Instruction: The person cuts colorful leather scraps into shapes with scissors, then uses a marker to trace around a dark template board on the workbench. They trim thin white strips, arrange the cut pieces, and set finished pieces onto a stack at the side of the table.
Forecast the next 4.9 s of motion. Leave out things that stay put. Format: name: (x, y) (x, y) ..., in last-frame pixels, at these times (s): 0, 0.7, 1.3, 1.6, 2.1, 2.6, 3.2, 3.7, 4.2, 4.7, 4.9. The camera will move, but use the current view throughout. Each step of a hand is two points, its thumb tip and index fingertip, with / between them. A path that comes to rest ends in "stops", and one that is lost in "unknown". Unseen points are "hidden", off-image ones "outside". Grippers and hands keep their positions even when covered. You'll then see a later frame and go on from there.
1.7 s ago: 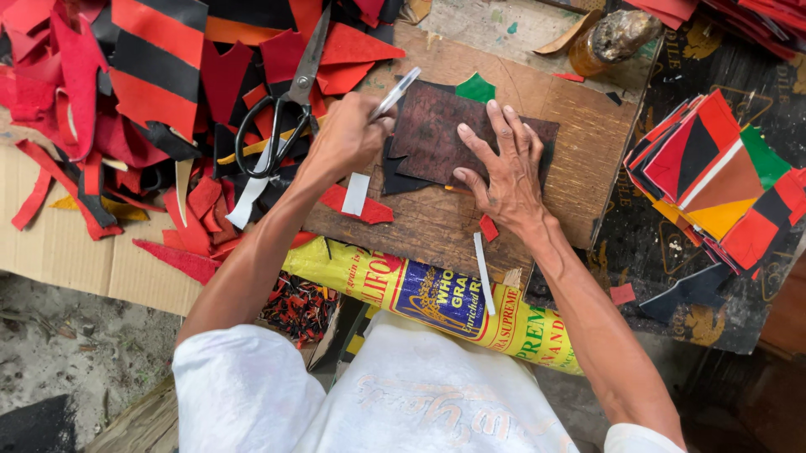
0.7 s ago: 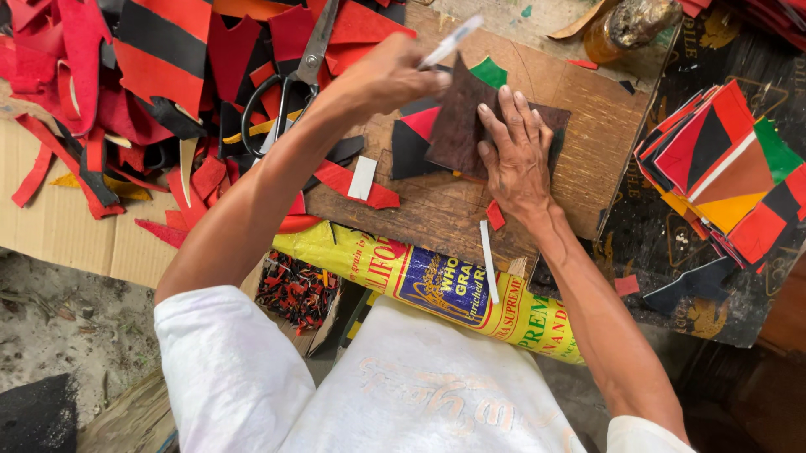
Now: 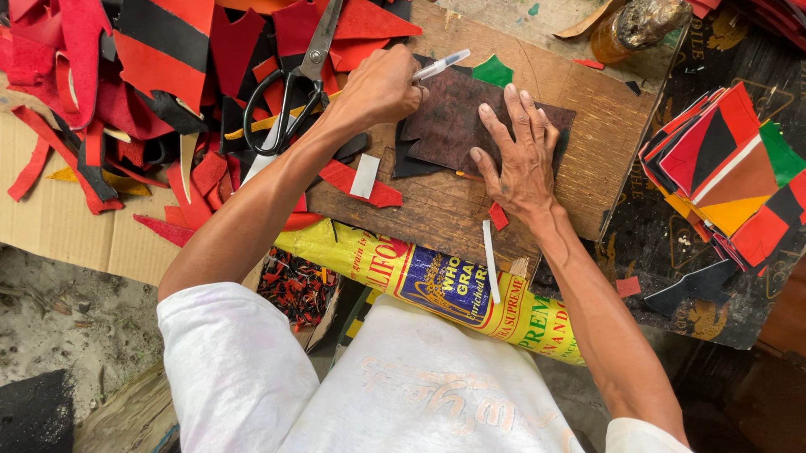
white marker pen: (441, 65) (404, 60) (410, 66) (406, 61) (409, 70) (392, 86) (406, 68) (404, 50) (421, 55) outside outside
dark brown template board: (485, 126) (480, 125) (474, 132) (474, 131) (479, 138) (421, 132) (474, 137) (470, 127) stops
left hand: (418, 93)/(402, 93) (407, 104)/(396, 110) (417, 111)/(391, 114) (413, 111)/(388, 112) (415, 114)/(388, 114) (404, 123)/(379, 124) (413, 114)/(386, 115) (410, 101)/(385, 100) (421, 98)/(400, 92) outside outside
right hand: (474, 153)/(483, 110) (459, 166)/(477, 105) (480, 162)/(500, 118) (539, 172)/(557, 146) (522, 133)/(571, 98) (413, 207)/(414, 167) (549, 185)/(551, 159) (561, 176)/(563, 155) (457, 152)/(452, 116) stops

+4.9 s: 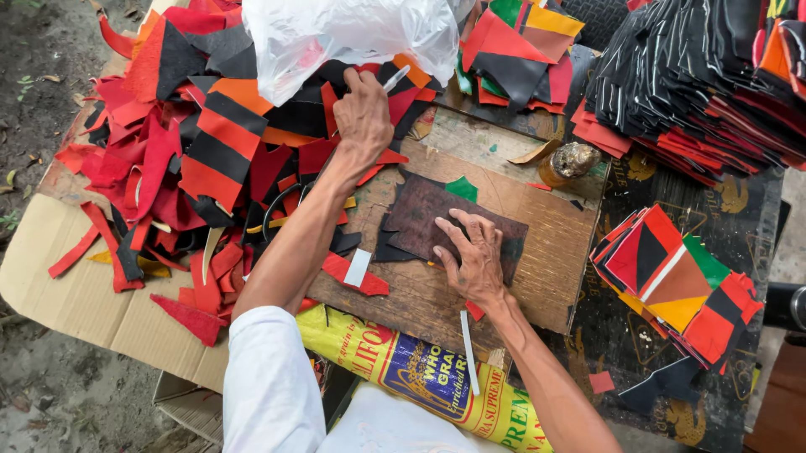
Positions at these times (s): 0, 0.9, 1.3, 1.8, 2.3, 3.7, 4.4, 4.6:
white marker pen: (394, 81) (379, 106) (409, 192) (458, 223) (493, 220) (485, 213) (475, 235) (473, 235)
dark brown template board: (455, 229) (452, 230) (472, 253) (447, 229) stops
orange, black and red patchwork leather piece: (401, 91) (399, 122) (442, 215) (532, 232) (546, 265) (530, 259) (518, 244) (519, 244)
left hand: (385, 107)/(367, 82) (386, 99)/(377, 96) (430, 218)/(421, 212) (438, 244)/(429, 220) (455, 232)/(477, 209) (450, 240)/(470, 208) (439, 248)/(467, 224) (437, 248)/(467, 225)
right hand: (438, 251)/(439, 222) (446, 245)/(446, 225) (494, 223)/(471, 213) (539, 252)/(560, 230) (553, 285)/(574, 264) (533, 277)/(551, 255) (521, 269)/(531, 247) (519, 268)/(527, 245)

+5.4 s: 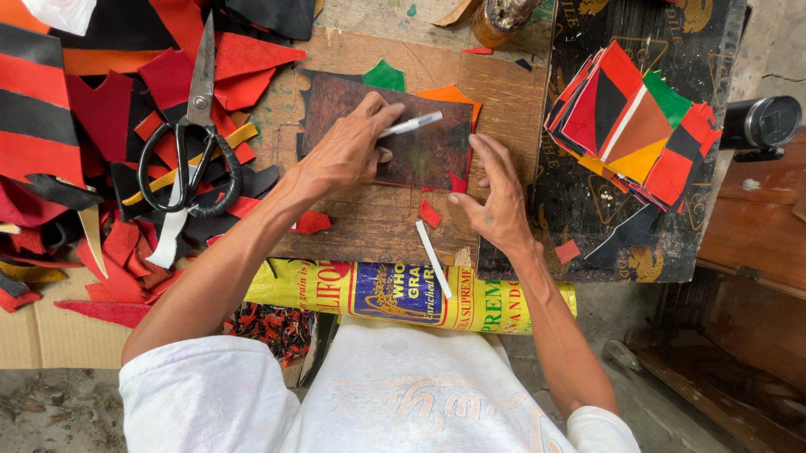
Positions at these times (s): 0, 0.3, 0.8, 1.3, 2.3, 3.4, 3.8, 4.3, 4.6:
white marker pen: (412, 123) (411, 120) (410, 120) (415, 125) (418, 133) (416, 112) (419, 96) (387, 62) (85, 50)
dark brown template board: (388, 132) (388, 131) (387, 131) (388, 133) (387, 132) (392, 128) (392, 129) (401, 111) (208, 116)
left hand: (382, 153)/(403, 109) (383, 157)/(400, 107) (381, 156)/(401, 108) (387, 157)/(407, 114) (381, 155)/(408, 115) (381, 153)/(399, 85) (389, 149)/(408, 85) (356, 93)/(345, 82) (123, 88)/(115, 76)
right hand: (451, 199)/(473, 137) (451, 197)/(479, 133) (452, 200)/(485, 133) (445, 203)/(477, 137) (455, 189)/(489, 128) (448, 141)/(474, 96) (462, 111)/(475, 71) (493, 102)/(463, 90) (460, 182)/(459, 179)

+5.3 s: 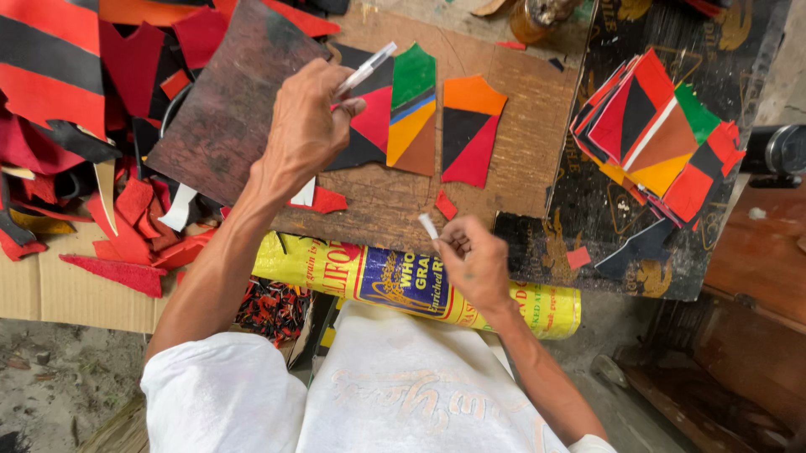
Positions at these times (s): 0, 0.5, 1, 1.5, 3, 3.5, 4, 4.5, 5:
white marker pen: (366, 70) (426, 77) (433, 92) (434, 90) (426, 103) (197, 126) (141, 131) (312, 21) (312, 58)
dark brown template board: (239, 107) (239, 107) (239, 107) (239, 107) (239, 107) (256, 99) (286, 93) (421, 106) (402, 123)
orange, black and red patchwork leather piece: (471, 130) (471, 130) (470, 125) (468, 124) (468, 128) (468, 128) (473, 87) stops
thin white strip: (429, 228) (442, 125) (443, 128) (438, 128) (437, 128) (437, 128) (437, 128) (437, 128) hidden
left hand: (357, 102)/(351, 86) (410, 111)/(403, 100) (424, 139)/(426, 83) (426, 139)/(425, 80) (420, 146)/(415, 77) (244, 180)/(164, 125) (212, 154)/(179, 133) (360, 94)/(352, 73) (350, 115)/(346, 95)
right hand: (438, 240)/(446, 233) (469, 122)/(471, 109) (444, 154)/(447, 117) (438, 165)/(441, 115) (452, 186)/(466, 147) (463, 157)/(473, 125) (500, 126)/(517, 89) (500, 117)/(502, 96) (500, 133)/(501, 108)

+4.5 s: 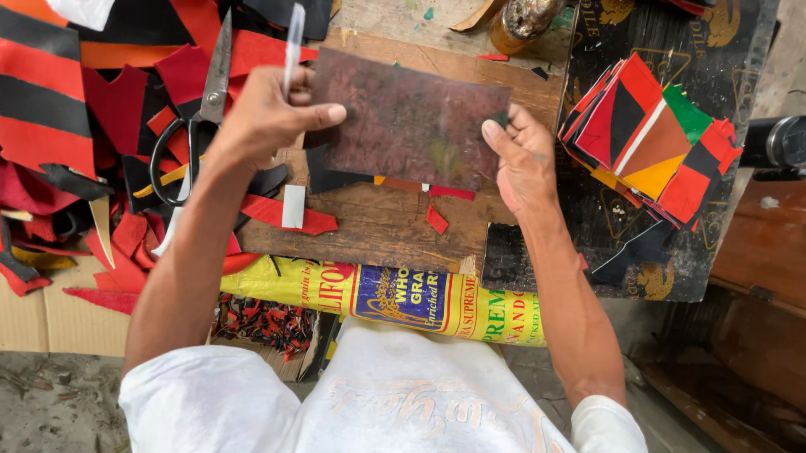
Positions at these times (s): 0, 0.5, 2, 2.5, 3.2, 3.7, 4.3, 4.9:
white marker pen: (293, 48) (298, 82) (316, 81) (316, 82) (313, 86) (284, 63) (321, 117) (404, 29)
dark brown template board: (409, 121) (392, 138) (400, 136) (397, 136) (399, 139) (403, 136) (404, 138) (432, 136)
left hand: (345, 115)/(338, 95) (338, 135)/(334, 115) (344, 129)/(332, 107) (344, 131)/(332, 109) (327, 133)/(305, 140) (295, 103)/(297, 104) (323, 149)/(313, 159) (381, 96)/(371, 87)
right hand: (488, 128)/(489, 106) (491, 141)/(490, 117) (491, 148)/(476, 137) (465, 165)/(474, 140) (469, 169)/(466, 130) (461, 171)/(470, 130) (457, 180)/(461, 130) (462, 177)/(468, 127)

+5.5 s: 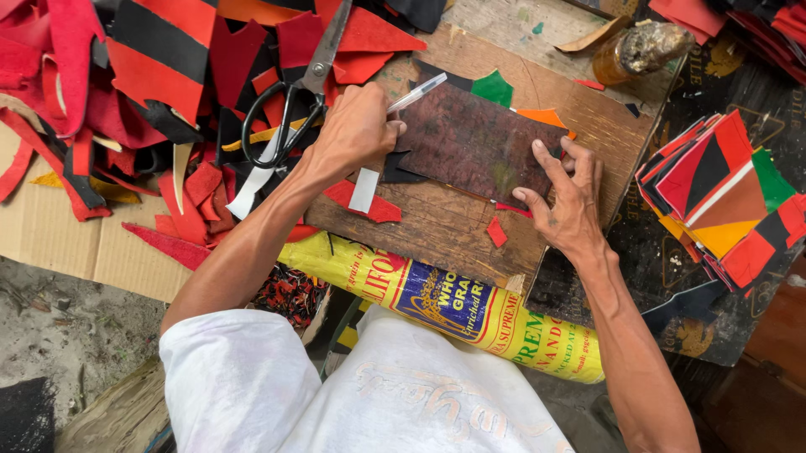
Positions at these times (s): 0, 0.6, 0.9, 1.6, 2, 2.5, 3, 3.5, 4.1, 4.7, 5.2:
white marker pen: (417, 93) (398, 81) (370, 40) (366, 113) (208, 141) (128, 249) (437, 189) (458, 185) outside (612, 271) (531, 142)
dark brown template board: (479, 141) (478, 136) (478, 107) (465, 25) (465, 25) (465, 25) (465, 25) (465, 25) (477, 23) (561, 140) (632, 204)
thin white strip: hidden hidden (488, 184) (506, 147) (533, 140) (384, 109) stops
wide white strip: (254, 181) (254, 181) (254, 181) (254, 181) (254, 181) (243, 186) (516, 191) (551, 163) (613, 160) stops
left hand: (398, 127)/(383, 131) (408, 135)/(386, 129) (417, 100)/(412, 84) (368, 142)/(364, 140) (236, 165)/(220, 176) (209, 238)/(198, 227) (479, 212)/(465, 201) (449, 209)/(447, 209) (418, 47)/outside (585, 216)/(595, 197) (502, 165)/(535, 118)
right hand: (516, 194)/(535, 148) (507, 193)/(527, 145) (549, 173)/(572, 143) (499, 192)/(498, 179) (562, 157)/(560, 154) (420, 203)/(413, 183) (504, 191)/(520, 173) (524, 165)/(544, 164) (550, 196)/(564, 193) (566, 258)/(585, 204) (627, 217)/(651, 184)

